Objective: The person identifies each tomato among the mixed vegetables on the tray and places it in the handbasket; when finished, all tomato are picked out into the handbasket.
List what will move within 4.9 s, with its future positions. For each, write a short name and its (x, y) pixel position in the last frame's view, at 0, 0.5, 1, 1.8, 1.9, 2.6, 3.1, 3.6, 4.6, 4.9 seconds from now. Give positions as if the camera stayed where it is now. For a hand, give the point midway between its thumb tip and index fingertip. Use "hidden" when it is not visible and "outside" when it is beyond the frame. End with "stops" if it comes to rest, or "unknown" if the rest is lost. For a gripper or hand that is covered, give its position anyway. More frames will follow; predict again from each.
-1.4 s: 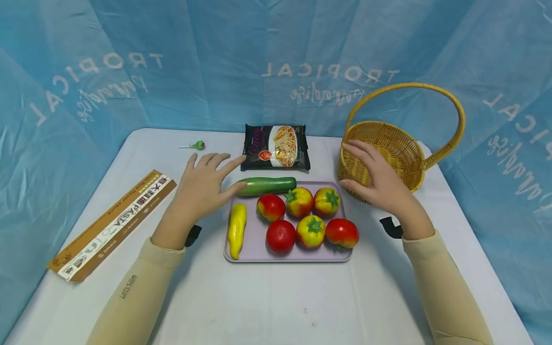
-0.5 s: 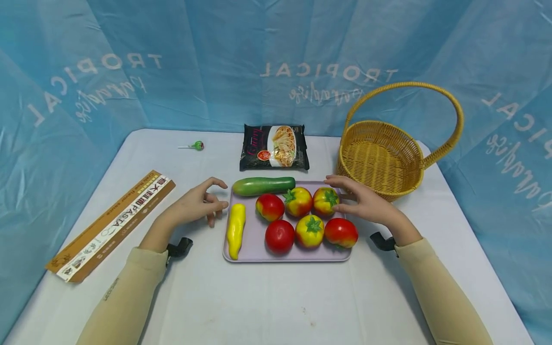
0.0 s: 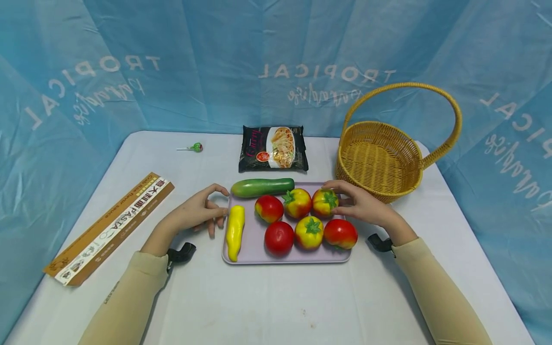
yellow-red tomato: (324, 202) (324, 203) (326, 201) (349, 175) (356, 167) (368, 138) (358, 146) (353, 154) stops
right hand: (320, 200) (320, 201) (320, 199) (348, 172) (354, 164) (363, 132) (351, 139) (347, 148) (369, 132) (359, 150)

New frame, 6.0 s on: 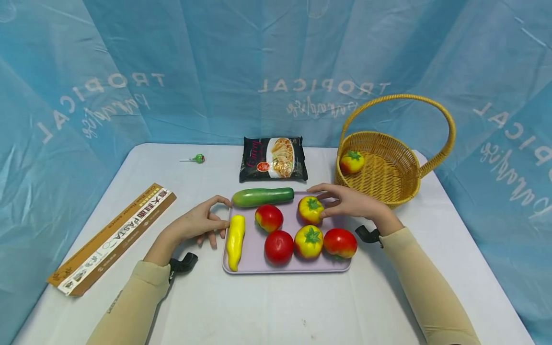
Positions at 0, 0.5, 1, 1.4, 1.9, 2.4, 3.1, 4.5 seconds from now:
yellow-red tomato: (310, 211) (311, 211) (314, 206) (330, 187) (357, 169) (363, 175) (358, 181) (354, 181)
right hand: (307, 203) (304, 208) (307, 202) (326, 185) (355, 166) (356, 171) (350, 179) (338, 215)

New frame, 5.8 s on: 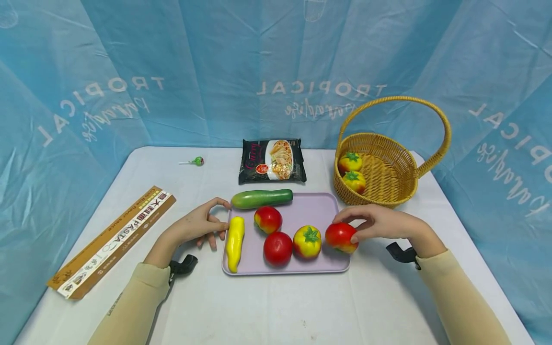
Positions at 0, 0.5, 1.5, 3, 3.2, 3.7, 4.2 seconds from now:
red tomato with yellow patch: (342, 238) (367, 178) (375, 170) (372, 173) stops
right hand: (336, 230) (366, 174) (369, 163) (312, 218) (306, 229) (302, 239) (302, 239)

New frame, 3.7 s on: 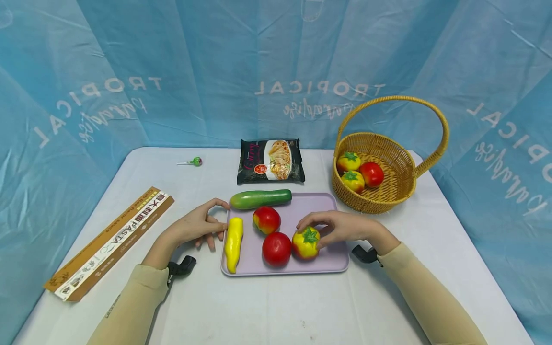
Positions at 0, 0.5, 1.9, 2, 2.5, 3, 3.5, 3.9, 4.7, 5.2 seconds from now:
yellow-red tomato: (306, 242) (306, 242) (380, 184) (380, 185) (377, 192) stops
right hand: (301, 239) (301, 239) (376, 179) (375, 180) (368, 189) (370, 186) (331, 192) (290, 221) (273, 243) (272, 246)

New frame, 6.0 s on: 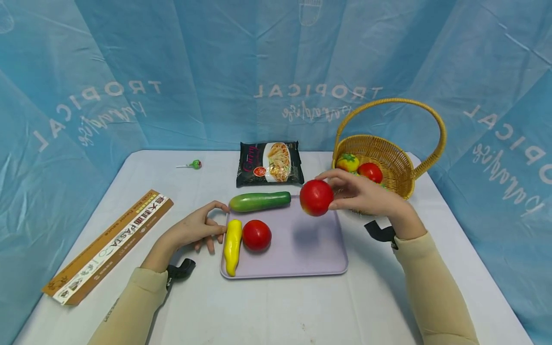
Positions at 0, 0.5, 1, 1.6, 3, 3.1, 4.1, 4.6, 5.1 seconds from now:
red tomato: (317, 197) (360, 160) (363, 165) stops
red tomato with yellow patch: (256, 236) (256, 236) (256, 236) (256, 236) (256, 236) (256, 236) (254, 233) (265, 222) (332, 186)
right hand: (315, 194) (358, 157) (360, 159) (362, 160) (263, 212) (259, 218) (251, 232) (263, 219) (332, 183)

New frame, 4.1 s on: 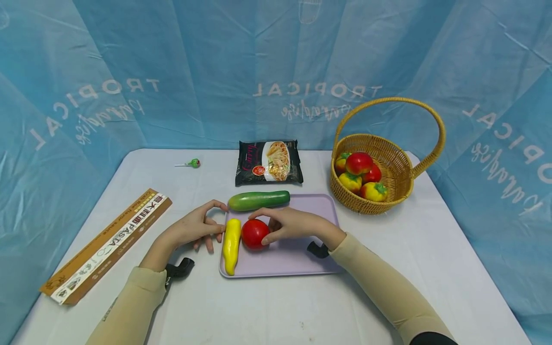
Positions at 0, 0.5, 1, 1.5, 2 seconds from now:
red tomato with yellow patch: (255, 234) (266, 222) (334, 184) (367, 182) (367, 184)
right hand: (250, 231) (262, 218) (331, 182) (362, 179) (362, 180)

